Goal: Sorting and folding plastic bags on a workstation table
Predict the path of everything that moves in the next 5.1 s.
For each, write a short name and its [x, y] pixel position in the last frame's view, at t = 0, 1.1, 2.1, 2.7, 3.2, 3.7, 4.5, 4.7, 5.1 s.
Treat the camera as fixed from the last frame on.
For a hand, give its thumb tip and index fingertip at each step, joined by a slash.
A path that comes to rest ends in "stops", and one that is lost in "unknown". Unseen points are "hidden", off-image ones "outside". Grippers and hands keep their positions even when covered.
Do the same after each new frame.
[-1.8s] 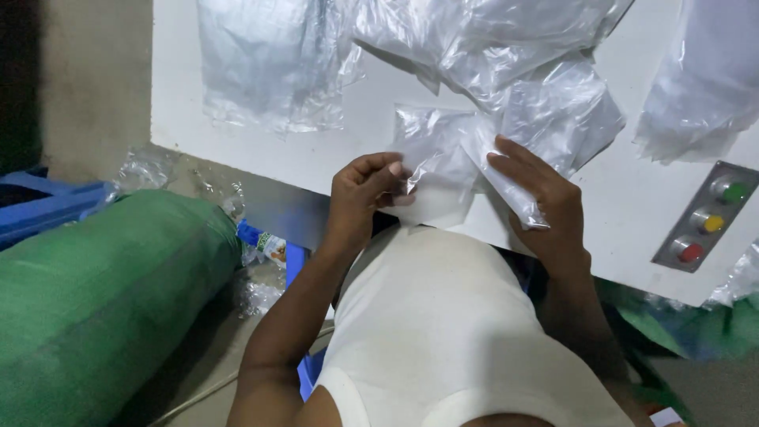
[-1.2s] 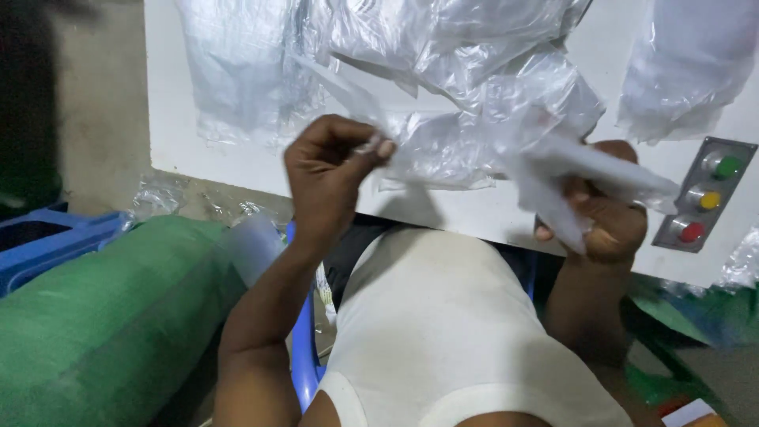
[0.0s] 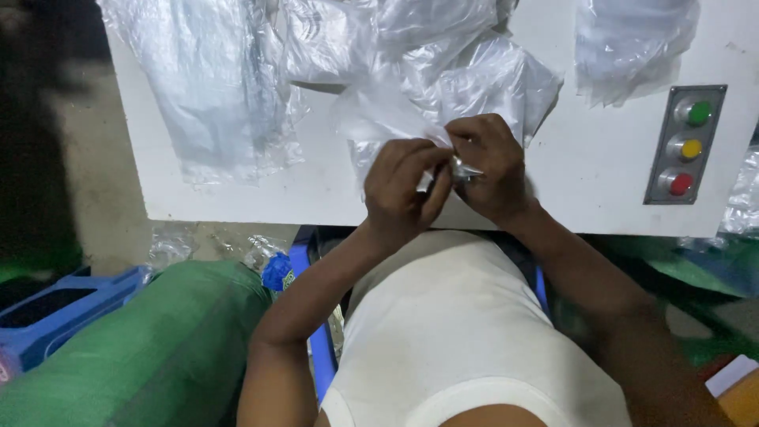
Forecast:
folded bundle of clear plastic bags: [403, 133] [426, 178] [427, 198] [427, 235] [374, 179] [377, 166] [394, 152] [425, 149] [448, 183]
left hand: [449, 160]/[447, 152] [402, 157]/[396, 152] [408, 191]/[402, 188] [416, 239]/[408, 238] [367, 196]/[360, 196] [371, 183]/[364, 186] [402, 175]/[399, 181] [440, 176]/[440, 175] [452, 160]/[452, 160]
right hand: [440, 142]/[443, 136] [453, 198]/[454, 185] [425, 182]/[432, 162] [461, 230]/[455, 225] unknown

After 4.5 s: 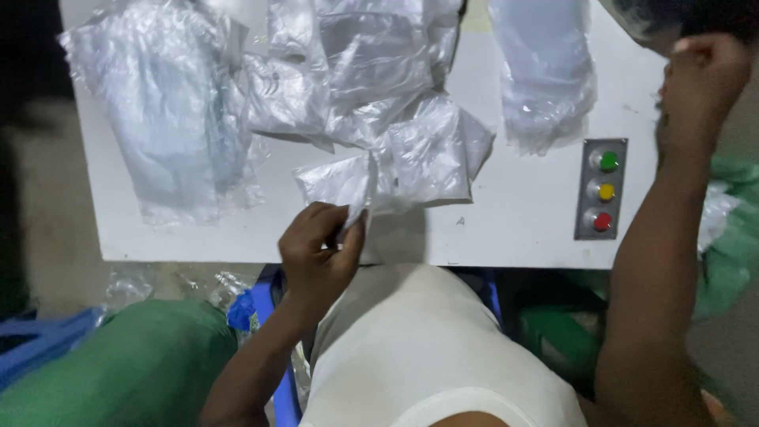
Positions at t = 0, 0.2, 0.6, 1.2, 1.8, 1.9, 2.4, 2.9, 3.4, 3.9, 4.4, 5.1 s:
folded bundle of clear plastic bags: [353, 196] [383, 192] [407, 223] [387, 88] stops
stack of clear plastic bags: [543, 69] [543, 69] [543, 69] [545, 70] [466, 221] [454, 275] [397, 274] [402, 308] [410, 266] [416, 223] [411, 235] [462, 236]
left hand: [361, 216]/[357, 221] [397, 216]/[396, 216] [406, 203]/[407, 202] [324, 171]/[311, 149] [440, 234]/[435, 188] [434, 265]/[436, 247] [382, 268]/[373, 234] [436, 289]/[449, 247] [355, 198]/[401, 208] [393, 205]/[392, 184] [384, 216]/[384, 199] [361, 188]/[356, 174]
right hand: [676, 59]/[677, 58] [502, 150]/[500, 161] [415, 199]/[429, 216] [535, 59]/[599, 27] [483, 215]/[488, 198] [451, 272]/[445, 251] [440, 322]/[387, 262] [463, 341]/[394, 286] [428, 268]/[415, 252] [424, 227]/[429, 206] [429, 248]/[430, 209] [474, 252]/[470, 204]

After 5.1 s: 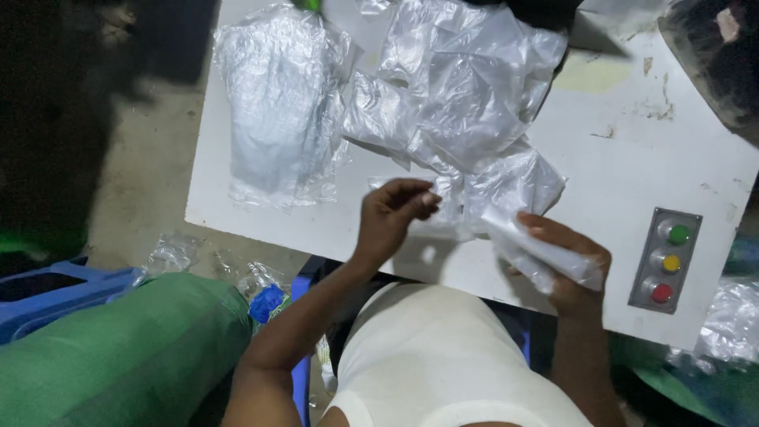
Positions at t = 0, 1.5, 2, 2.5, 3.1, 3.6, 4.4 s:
stack of clear plastic bags: [536, 251] [547, 249] [516, 244] [543, 233] [540, 219] [548, 230] [454, 245]
single clear plastic bag: hidden [281, 122] [275, 119] [425, 202] [446, 219] [451, 216] [428, 191]
left hand: [433, 197]/[430, 184] [269, 159]/[263, 162] [262, 160]/[263, 169] [395, 183]/[418, 201] [410, 212]/[410, 217] [408, 225]/[405, 228] [417, 214]/[405, 213]
right hand: [530, 278]/[533, 233] [531, 255]/[539, 227] [492, 257]/[508, 227] [533, 253]/[538, 213] [524, 212]/[542, 188] [528, 230]/[534, 207] [445, 247]/[448, 214]

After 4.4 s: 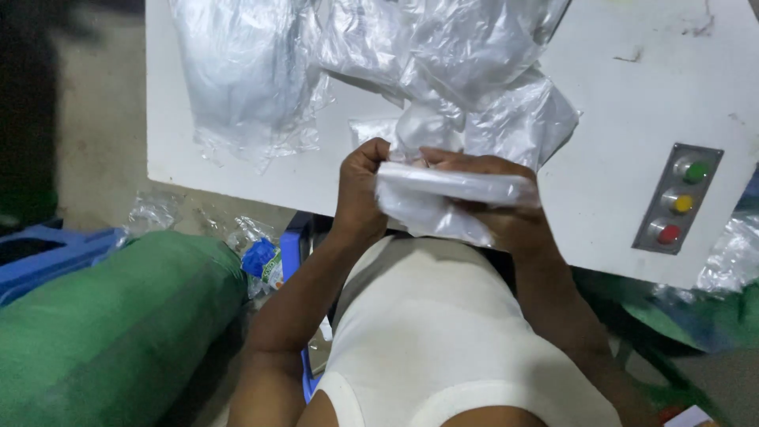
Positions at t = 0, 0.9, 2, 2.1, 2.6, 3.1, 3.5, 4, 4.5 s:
stack of clear plastic bags: [451, 196] [446, 135] [472, 31] [472, 31] [472, 31] hidden hidden hidden hidden
thick stack of clear plastic bags: hidden hidden outside outside outside outside [497, 89] [451, 247] [443, 283]
long stack of clear plastic bags: hidden hidden outside outside outside outside [541, 75] stops
single clear plastic bag: [421, 136] [450, 128] hidden hidden hidden hidden hidden hidden hidden
left hand: [409, 164]/[396, 163] [421, 139]/[418, 139] outside outside outside [356, 26]/outside [471, 120]/[462, 75] [423, 248]/[379, 259] [462, 258]/[483, 227]
right hand: [443, 201]/[445, 163] [467, 146]/[460, 124] outside outside outside [576, 127]/[610, 36] [492, 125]/[499, 105] [511, 258]/[495, 200] [503, 310]/[421, 259]

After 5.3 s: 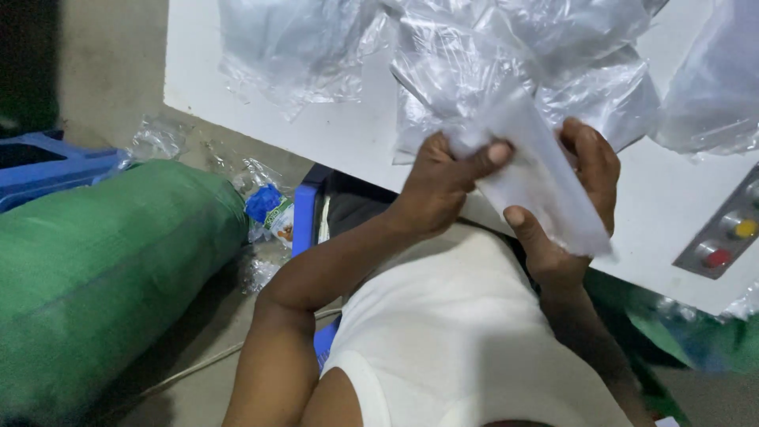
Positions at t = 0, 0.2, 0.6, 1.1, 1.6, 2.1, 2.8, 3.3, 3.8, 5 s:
thick stack of clear plastic bags: [534, 172] [519, 182] [567, 193] [667, 171] [528, 131] [597, 141] [499, 161] [508, 121] [507, 78] [513, 80]
long stack of clear plastic bags: [717, 89] [717, 89] [717, 89] [717, 89] [717, 89] [717, 89] [717, 89] [717, 89] [717, 89] outside
single clear plastic bag: hidden hidden [290, 17] [445, 95] [462, 96] [465, 110] [447, 82] [486, 83] [495, 65] hidden
left hand: [514, 154]/[512, 141] [481, 149]/[484, 118] [287, 57]/[285, 61] [406, 71]/[422, 58] [417, 127]/[414, 93] [382, 122]/[393, 131] [445, 130]/[432, 120] [463, 103]/[500, 71] [559, 150]/[570, 131] [501, 149]/[512, 130]
right hand: [498, 221]/[580, 132] [502, 189]/[518, 158] [551, 190]/[571, 166] [655, 177]/[670, 160] [518, 138]/[509, 115] [590, 153]/[606, 109] [521, 171]/[509, 146] [531, 131]/[505, 107] [541, 108]/[540, 129] outside

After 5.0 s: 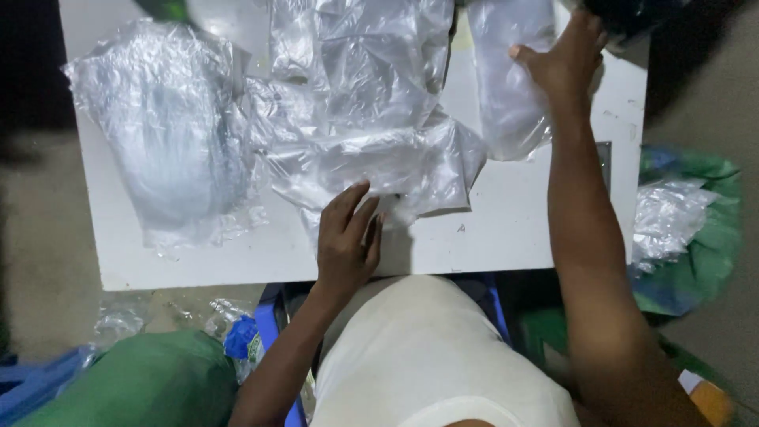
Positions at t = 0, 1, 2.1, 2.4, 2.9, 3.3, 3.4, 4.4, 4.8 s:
long stack of clear plastic bags: [516, 74] [415, 285] [388, 200] [383, 246] [388, 247] [411, 238] [463, 190] [379, 211] [408, 229]
single clear plastic bag: hidden hidden hidden hidden [192, 163] [230, 204] [333, 189] [326, 197] [359, 197]
left hand: [378, 214]/[376, 199] [381, 297]/[377, 319] [339, 225]/[343, 210] [377, 219]/[373, 208] [183, 206]/[175, 211] [223, 213]/[224, 220] [290, 205]/[299, 208] [295, 202]/[292, 202] [348, 218]/[334, 219]
right hand: [518, 47]/[575, 6] [494, 300]/[457, 242] [403, 245]/[395, 218] [390, 247]/[401, 203] [407, 239]/[408, 219] [424, 231]/[422, 206] [479, 187]/[482, 163] [407, 204]/[389, 182] [431, 229]/[410, 199]

